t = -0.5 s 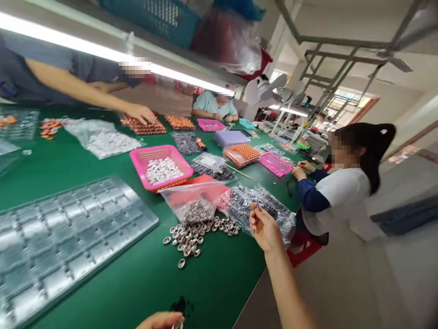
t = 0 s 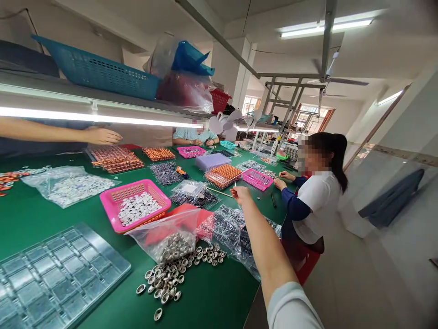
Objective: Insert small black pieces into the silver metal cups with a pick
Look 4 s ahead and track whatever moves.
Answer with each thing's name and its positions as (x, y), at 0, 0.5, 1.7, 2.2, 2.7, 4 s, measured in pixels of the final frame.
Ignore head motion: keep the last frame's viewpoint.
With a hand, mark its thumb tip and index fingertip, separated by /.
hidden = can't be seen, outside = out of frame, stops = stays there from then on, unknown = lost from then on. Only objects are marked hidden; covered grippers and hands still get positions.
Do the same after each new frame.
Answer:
metal tweezers: hidden (216, 248) outside outside outside outside

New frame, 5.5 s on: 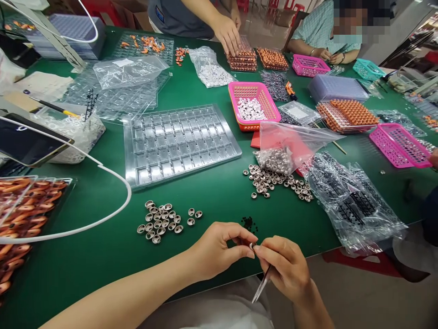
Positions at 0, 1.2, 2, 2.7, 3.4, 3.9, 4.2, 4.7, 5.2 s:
metal tweezers: (265, 279) (260, 285) (287, 244) (278, 249) (278, 226) (295, 234) (285, 238) (280, 244) (281, 245)
left hand: (256, 253)/(258, 247) (253, 251)/(256, 249) (225, 209)/(229, 199) (248, 208)/(250, 207) (240, 220)/(242, 220) stops
right hand: (264, 256)/(254, 251) (258, 257)/(250, 257) (279, 230)/(278, 231) (273, 234)/(270, 230) (284, 231)/(275, 216) (286, 234)/(278, 228) (271, 237)/(268, 229) (265, 241)/(261, 233) (265, 241)/(262, 233)

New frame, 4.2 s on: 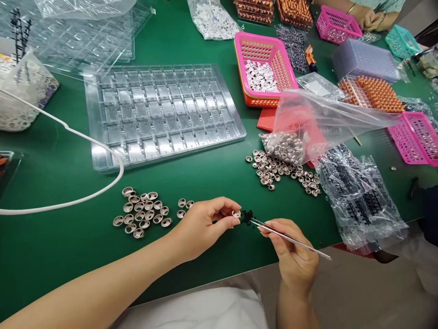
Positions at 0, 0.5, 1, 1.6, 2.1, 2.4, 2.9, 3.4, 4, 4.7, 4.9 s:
metal tweezers: (290, 239) (283, 244) (284, 245) (283, 249) (283, 250) (282, 250) (281, 250) (299, 255) (281, 262) (277, 268) (278, 268)
silver metal cup: (236, 214) (237, 215) (236, 215) (236, 215) (237, 215) (236, 215) (237, 216) (239, 221) (240, 225) stops
small black piece: hidden hidden hidden hidden hidden hidden hidden (251, 223) (242, 226) stops
left hand: (239, 218)/(242, 214) (240, 219)/(241, 215) (240, 218)/(242, 214) (241, 219)/(242, 215) (241, 219)/(242, 215) (241, 219)/(242, 215) (240, 220)/(241, 216) (239, 225)/(245, 219) stops
right hand: (273, 235)/(272, 228) (265, 237)/(264, 231) (265, 237)/(264, 231) (264, 239)/(264, 231) (263, 239)/(263, 233) (262, 238)/(262, 232) (262, 239)/(261, 233) (274, 242)/(277, 239) (259, 246)/(260, 242) (257, 249)/(257, 244) (257, 250)/(259, 245)

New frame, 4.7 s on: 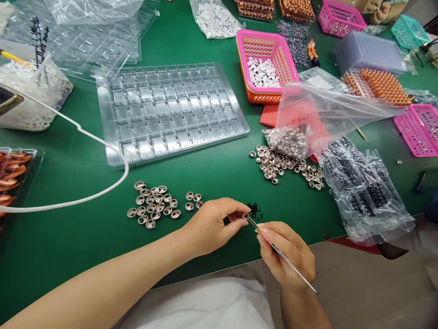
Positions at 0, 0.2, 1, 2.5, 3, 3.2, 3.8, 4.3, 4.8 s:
metal tweezers: (282, 255) (282, 255) (282, 274) (277, 288) (275, 280) (275, 279) (273, 282) (275, 284) (275, 280)
silver metal cup: (246, 216) (246, 216) (252, 235) (255, 249) (255, 244) (255, 242) (254, 243) (255, 246) (254, 243)
small black piece: (247, 217) (247, 217) (252, 235) hidden hidden hidden hidden hidden hidden
left hand: (245, 220)/(250, 215) (245, 219)/(250, 214) (254, 242)/(259, 235) (258, 248)/(265, 251) (260, 248)/(266, 245) (259, 248)/(264, 243) (256, 244)/(262, 246) (256, 245)/(263, 247) (254, 240)/(262, 244)
right hand: (262, 239)/(263, 232) (262, 239)/(264, 233) (264, 243)/(256, 240) (273, 267)/(249, 259) (274, 263)/(254, 254) (276, 264)/(253, 252) (275, 267)/(252, 253) (276, 269)/(254, 253) (274, 261)/(253, 252)

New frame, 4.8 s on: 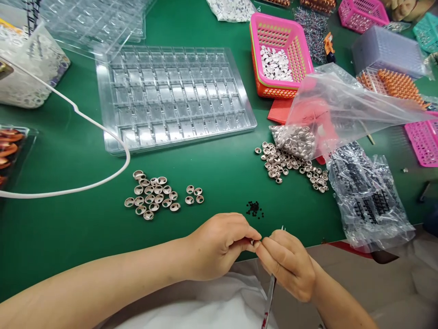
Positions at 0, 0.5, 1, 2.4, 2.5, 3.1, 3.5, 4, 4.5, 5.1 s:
metal tweezers: (273, 281) (271, 279) (271, 281) (280, 271) (277, 272) (273, 282) (272, 282) (289, 282) (278, 281) (274, 285)
left hand: (254, 240)/(263, 245) (257, 241)/(264, 240) (257, 241)/(265, 244) (256, 238)/(263, 235) (256, 241)/(265, 238) (258, 245)/(267, 246) (254, 242)/(264, 242) (257, 244)/(261, 237) (257, 245)/(262, 240) (258, 248)/(266, 247)
right hand: (273, 262)/(252, 251) (276, 263)/(253, 246) (273, 263)/(252, 249) (267, 244)/(262, 241) (268, 246)/(259, 243) (272, 262)/(254, 250) (266, 257)/(252, 247) (267, 242)/(270, 242) (270, 251)/(261, 248) (275, 270)/(255, 255)

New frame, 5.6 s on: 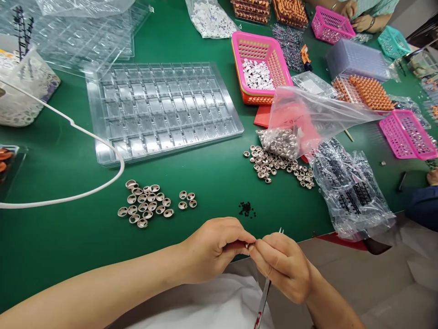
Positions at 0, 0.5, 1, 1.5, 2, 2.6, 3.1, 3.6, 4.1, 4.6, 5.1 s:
metal tweezers: (267, 283) (265, 280) (271, 262) (297, 238) (292, 236) (298, 229) (312, 223) (294, 210) (292, 211) stops
silver metal cup: (248, 246) (247, 244) (224, 215) hidden hidden hidden hidden hidden hidden hidden hidden
silver metal cup: hidden hidden hidden hidden hidden (238, 179) (241, 213) (240, 213) (240, 211) stops
left hand: (249, 245)/(258, 247) (247, 244)/(256, 246) (223, 217)/(230, 216) (189, 205)/(189, 198) (241, 165)/(244, 154) (242, 183)/(245, 180) (239, 216)/(245, 211) (239, 216)/(245, 213) (238, 216)/(247, 212) (238, 214)/(248, 209) (242, 219)/(240, 213)
right hand: (266, 267)/(246, 254) (262, 259)/(245, 251) (259, 236)/(259, 242) (281, 222)/(285, 225) (283, 216)/(288, 214) (287, 219)/(293, 212) (302, 220)/(297, 210) (292, 211)/(284, 205) (285, 211)/(282, 206) stops

